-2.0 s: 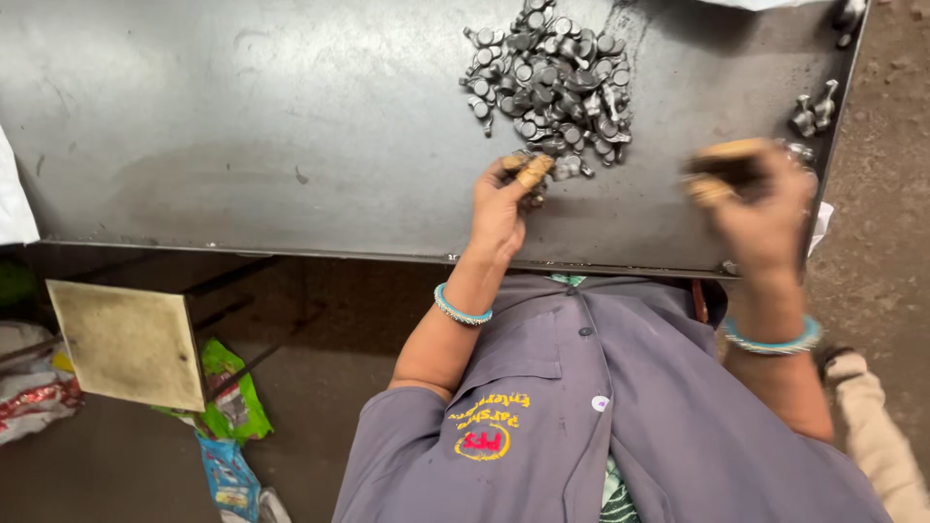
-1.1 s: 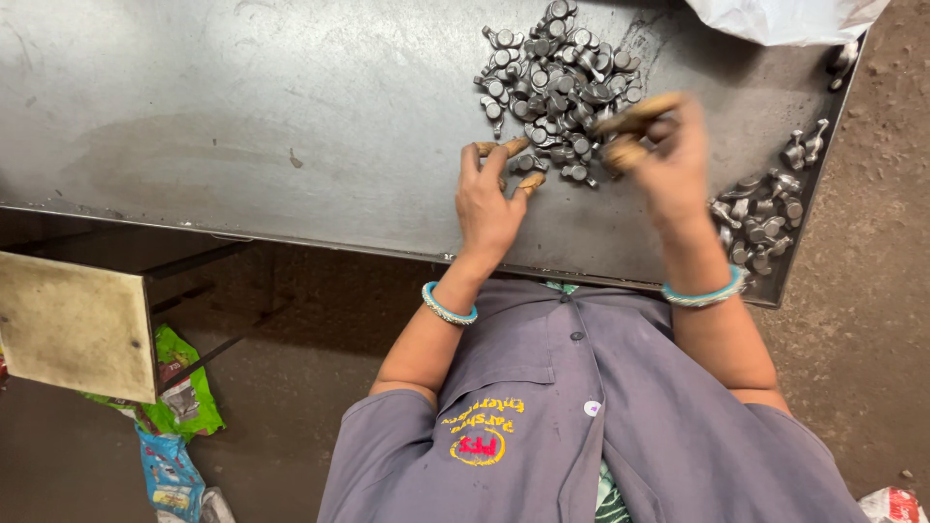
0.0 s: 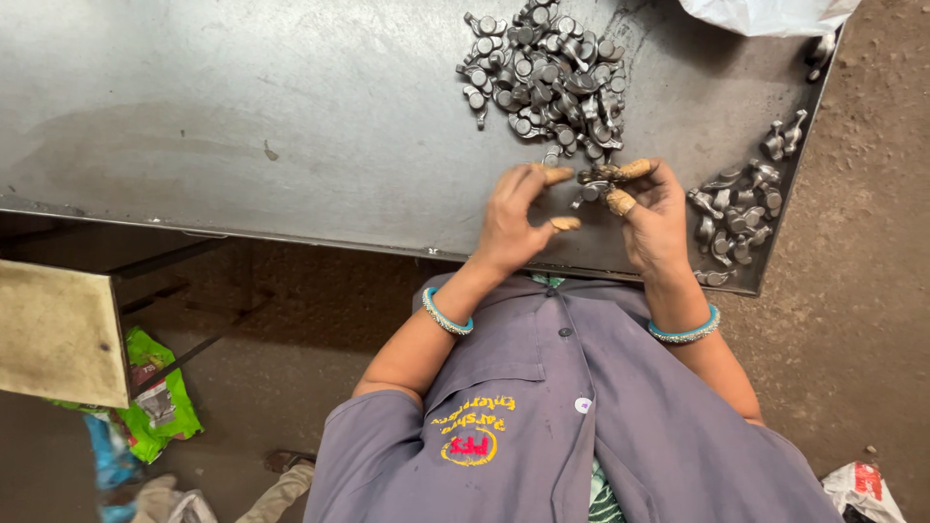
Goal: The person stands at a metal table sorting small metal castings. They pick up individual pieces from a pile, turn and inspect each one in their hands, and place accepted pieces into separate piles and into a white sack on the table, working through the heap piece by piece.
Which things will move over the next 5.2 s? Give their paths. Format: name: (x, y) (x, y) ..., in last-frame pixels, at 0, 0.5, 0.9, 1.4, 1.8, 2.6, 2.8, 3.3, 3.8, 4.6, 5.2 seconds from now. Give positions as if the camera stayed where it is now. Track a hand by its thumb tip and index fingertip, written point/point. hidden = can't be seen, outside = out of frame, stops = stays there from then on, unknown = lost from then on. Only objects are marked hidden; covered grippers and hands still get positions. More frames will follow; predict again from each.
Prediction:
small metal casting: (591, 190) (593, 197) (594, 232) hidden hidden hidden hidden hidden hidden hidden hidden
small metal casting: (536, 192) (553, 217) (571, 210) hidden hidden hidden hidden hidden hidden hidden hidden
small metal casting: hidden hidden hidden hidden (577, 177) (624, 212) (637, 163) hidden hidden hidden hidden
small metal casting: hidden hidden hidden hidden hidden (587, 180) (587, 180) (600, 203) (610, 199) (633, 165) (704, 28)
left hand: (572, 222)/(562, 174) (563, 200)/(560, 191) (557, 194)/(556, 186) (536, 190)/(540, 144) (520, 165)/(516, 143) (528, 199)/(531, 179) (538, 193)/(522, 171) (541, 209)/(521, 162) (545, 211)/(526, 161) (566, 206)/(554, 153) (569, 205)/(554, 153)
right hand: (614, 193)/(630, 171) (615, 191)/(609, 179) (589, 210)/(588, 199) (592, 152)/(607, 107) (594, 199)/(592, 164) (616, 189)/(618, 174) (633, 154)/(645, 124) (608, 211)/(610, 187) (622, 198)/(624, 178) (635, 175)/(657, 150) (701, 100)/(723, 59)

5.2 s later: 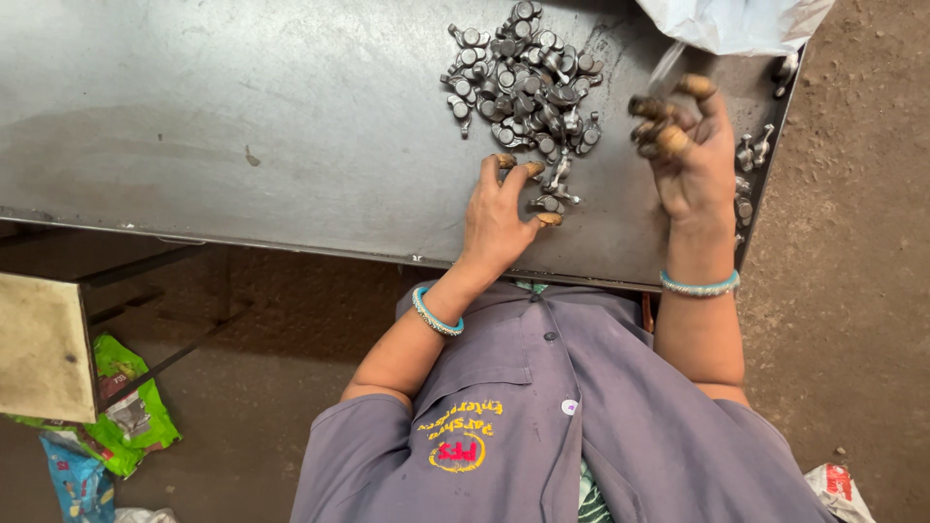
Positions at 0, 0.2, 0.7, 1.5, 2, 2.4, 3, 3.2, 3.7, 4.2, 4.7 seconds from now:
small metal casting: (590, 134) (590, 134) (601, 170) (599, 184) (643, 133) hidden hidden hidden hidden hidden hidden
small metal casting: (561, 170) (561, 170) (560, 172) (560, 171) (558, 177) (580, 205) (803, 268) (832, 287) hidden hidden hidden
small metal casting: hidden hidden hidden hidden hidden hidden (568, 190) (568, 190) (568, 190) (559, 192) (623, 153)
left hand: (547, 217)/(533, 168) (545, 217)/(527, 167) (542, 204)/(542, 176) (532, 195)/(536, 178) (531, 194)/(533, 179) (562, 209)/(568, 195) (556, 146)/(546, 91) (536, 141)/(523, 87) (525, 196)/(501, 145) (521, 227)/(510, 166) (517, 224)/(503, 161)
right hand: (663, 127)/(682, 92) (590, 159)/(603, 113) (619, 176)/(638, 152) (619, 192)/(616, 179) (653, 126)/(674, 104) (599, 197)/(590, 187) (827, 243)/(837, 255) (867, 261)/(875, 279) (792, 215)/(810, 217) (575, 203)/(581, 185) (624, 157)/(646, 121)

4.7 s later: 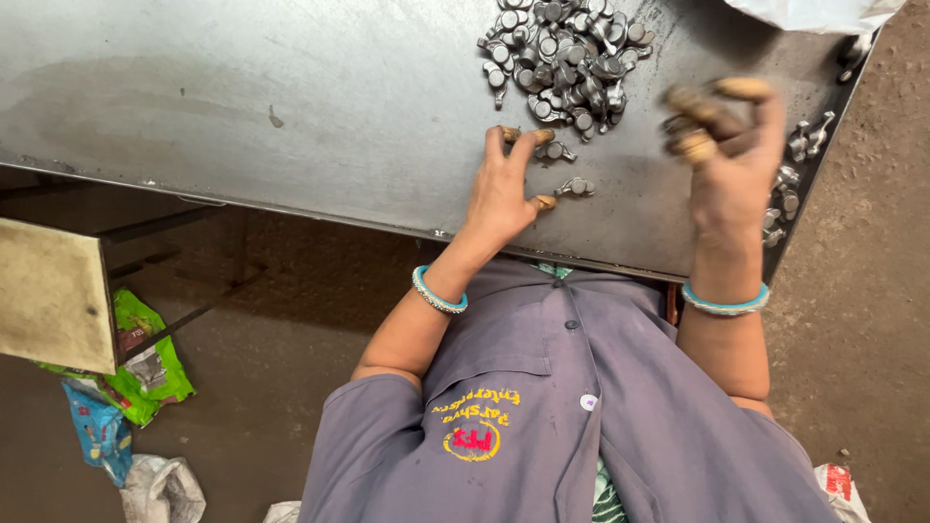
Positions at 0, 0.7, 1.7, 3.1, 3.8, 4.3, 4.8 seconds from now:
small metal casting: (575, 187) (609, 184) hidden hidden hidden hidden hidden
small metal casting: (555, 151) (559, 149) (604, 166) hidden hidden hidden hidden
small metal casting: hidden hidden hidden (622, 129) (627, 166) hidden hidden
small metal casting: hidden hidden hidden hidden (618, 111) (614, 133) (625, 169)
small metal casting: hidden hidden hidden (510, 116) (530, 155) (532, 156) (543, 164)
left hand: (548, 203)/(540, 134) (547, 190)/(552, 138) (599, 204)/(585, 158) (535, 148)/(513, 80) (544, 184)/(535, 128) (545, 182)/(534, 128) (559, 190)/(549, 135)
right hand: (676, 136)/(706, 97) (627, 195)/(626, 171) (624, 170)/(644, 147) (635, 147)/(646, 132) (650, 157)/(655, 138) (610, 160)/(624, 133) (625, 190)/(658, 157)

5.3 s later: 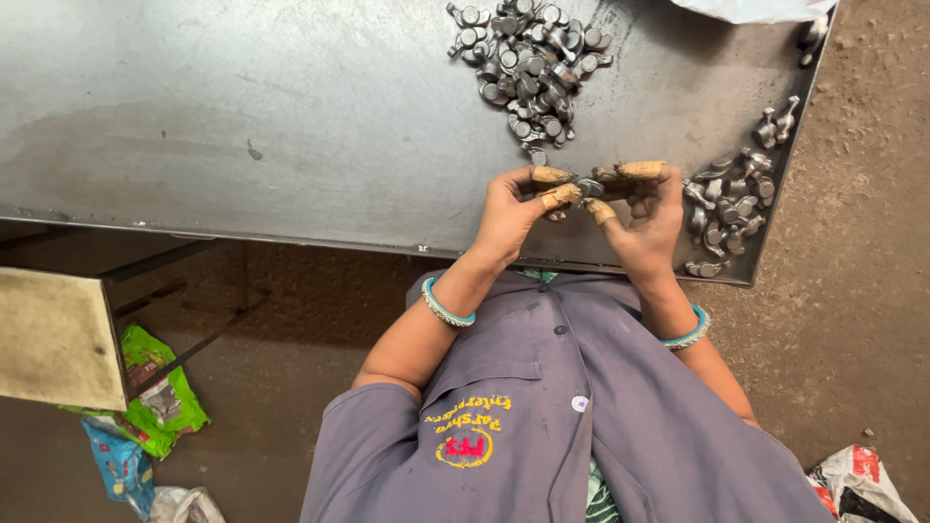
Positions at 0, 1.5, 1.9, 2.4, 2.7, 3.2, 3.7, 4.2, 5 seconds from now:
small metal casting: (557, 208) (581, 183) (581, 185) (566, 164) (545, 154) (540, 159) (544, 165) (550, 168) (552, 167)
left hand: (567, 191)/(569, 177) (557, 182)/(560, 172) (551, 182)/(556, 172) (539, 171)/(538, 158) (519, 172)/(520, 153) (520, 180)/(523, 164) (525, 184)/(526, 167) stops
right hand: (591, 204)/(628, 171) (642, 169)/(655, 156) (639, 184)/(648, 163) (629, 178)/(644, 158) (582, 187)/(599, 150) (562, 177)/(569, 139) (565, 177)/(572, 142) (572, 176)/(579, 143) (573, 182)/(579, 148)

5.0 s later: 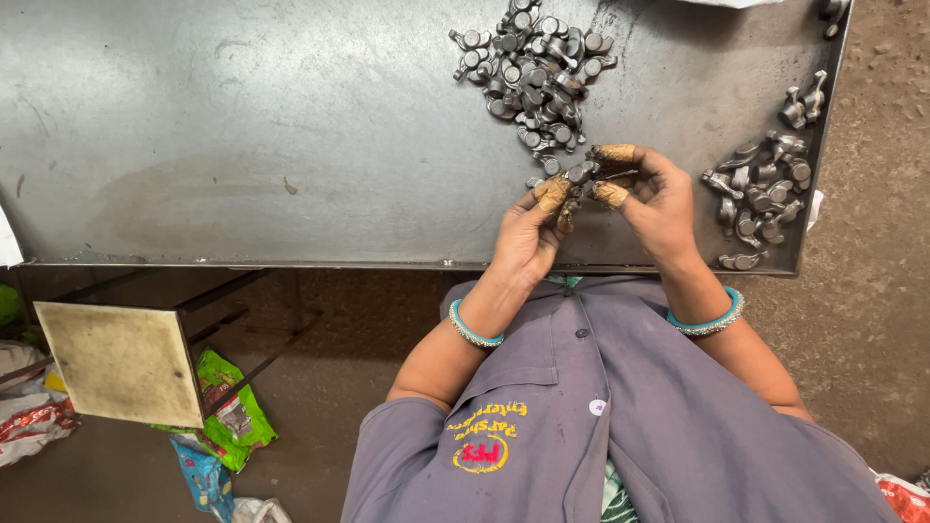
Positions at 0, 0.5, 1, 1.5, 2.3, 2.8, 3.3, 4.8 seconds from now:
small metal casting: (580, 173) (589, 189) (596, 187) (599, 191) (864, 230) hidden hidden hidden
left hand: (553, 191)/(558, 180) (562, 190)/(573, 191) (565, 193)/(572, 190) (575, 207)/(574, 197) (539, 143)/(506, 57) (500, 131)/(477, 35) (499, 166)/(494, 88) (539, 219)/(507, 154)
right hand: (601, 186)/(606, 152) (600, 197)/(606, 166) (606, 195)/(611, 170) (616, 200)/(613, 173) (830, 216)/(853, 203) outside (618, 196)/(626, 164) (564, 219)/(580, 177)

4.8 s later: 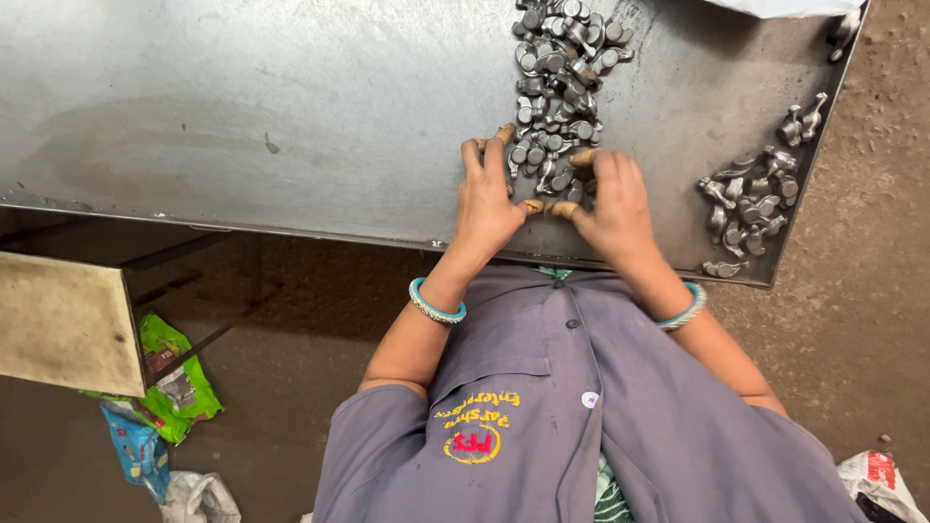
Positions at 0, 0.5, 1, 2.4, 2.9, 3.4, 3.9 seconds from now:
small metal casting: (575, 190) (589, 196) (641, 177) (642, 184) (651, 128) hidden hidden
small metal casting: hidden hidden hidden (533, 186) (579, 197) (562, 204) (571, 204)
small metal casting: hidden hidden hidden (541, 166) (585, 177) stops
left hand: (533, 204)/(507, 128) (539, 197)/(515, 133) (542, 197)/(515, 134) (542, 201)/(523, 151) (564, 204)/(569, 167) (534, 178)/(541, 151) (548, 204)/(554, 175)
right hand: (560, 206)/(584, 162) (602, 211)/(604, 180) (657, 177)/(641, 169) (661, 187)/(645, 172) (665, 162)/(672, 127) (568, 226)/(575, 200) (582, 212)/(595, 197)

